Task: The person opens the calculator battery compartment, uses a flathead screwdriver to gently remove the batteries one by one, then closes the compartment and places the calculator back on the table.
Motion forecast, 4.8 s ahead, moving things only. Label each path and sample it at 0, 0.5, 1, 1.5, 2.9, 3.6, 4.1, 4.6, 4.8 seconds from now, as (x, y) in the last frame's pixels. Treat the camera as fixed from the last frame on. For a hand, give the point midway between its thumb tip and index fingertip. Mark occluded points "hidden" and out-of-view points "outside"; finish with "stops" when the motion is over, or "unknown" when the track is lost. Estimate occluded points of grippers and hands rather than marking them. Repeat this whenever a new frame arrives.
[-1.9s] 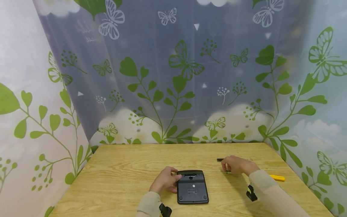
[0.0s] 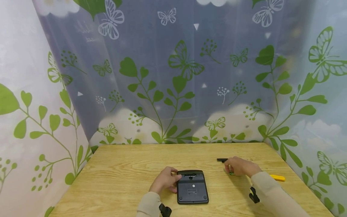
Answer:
right hand: (230, 168) (231, 169) (232, 169) (223, 165) (216, 156) (216, 157) stops

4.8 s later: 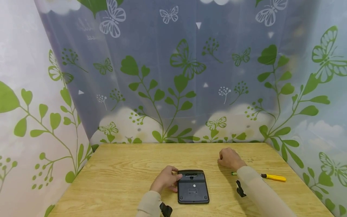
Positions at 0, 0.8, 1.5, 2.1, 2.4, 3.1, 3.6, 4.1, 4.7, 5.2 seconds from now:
black battery cover: hidden hidden (214, 162) (207, 161) (203, 162) (193, 166) (188, 169) (185, 172) stops
right hand: (217, 159) (218, 159) (214, 158) (206, 158) (202, 159) (192, 163) (188, 165) (186, 167) stops

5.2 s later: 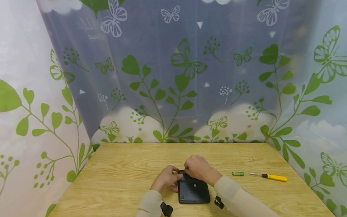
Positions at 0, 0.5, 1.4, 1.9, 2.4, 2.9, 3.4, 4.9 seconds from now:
right hand: (185, 167) (185, 168) (186, 167) (186, 169) (186, 173) (188, 173) (190, 175) (192, 174)

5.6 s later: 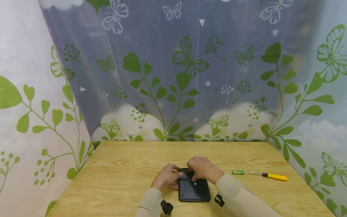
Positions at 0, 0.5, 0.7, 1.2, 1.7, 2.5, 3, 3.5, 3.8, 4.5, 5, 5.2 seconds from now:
right hand: (192, 173) (191, 172) (191, 172) (191, 172) (190, 171) (190, 171) (190, 170) (190, 170) (190, 170) (194, 165) (199, 165) (200, 166)

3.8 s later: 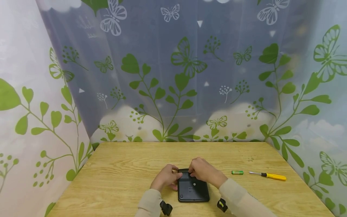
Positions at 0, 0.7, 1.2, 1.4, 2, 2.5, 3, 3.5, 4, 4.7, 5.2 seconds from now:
black calculator: (193, 185) (193, 185) (193, 185) (193, 185) (193, 185) (193, 185) (193, 185) (193, 184) (193, 181) (193, 175) (193, 174)
black battery cover: (187, 174) (192, 174) (192, 174) (192, 174) (192, 174) (192, 174) (192, 175) (192, 174) (193, 171) (195, 167) (195, 166)
right hand: (189, 171) (193, 166) (198, 166) (199, 167) (199, 170) (198, 171) (198, 171) (198, 170) (198, 169) (199, 166) (199, 165)

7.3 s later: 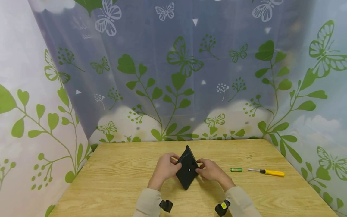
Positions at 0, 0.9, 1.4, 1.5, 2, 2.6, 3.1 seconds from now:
black calculator: (188, 168) (192, 170) (194, 170) (194, 171) (197, 170) (197, 170) (193, 176)
left hand: (181, 159) (189, 162) (192, 166) (193, 167) (197, 171) (197, 175) (187, 166)
right hand: (196, 163) (195, 151) (197, 155) (197, 155) (199, 156) (200, 158) (200, 160)

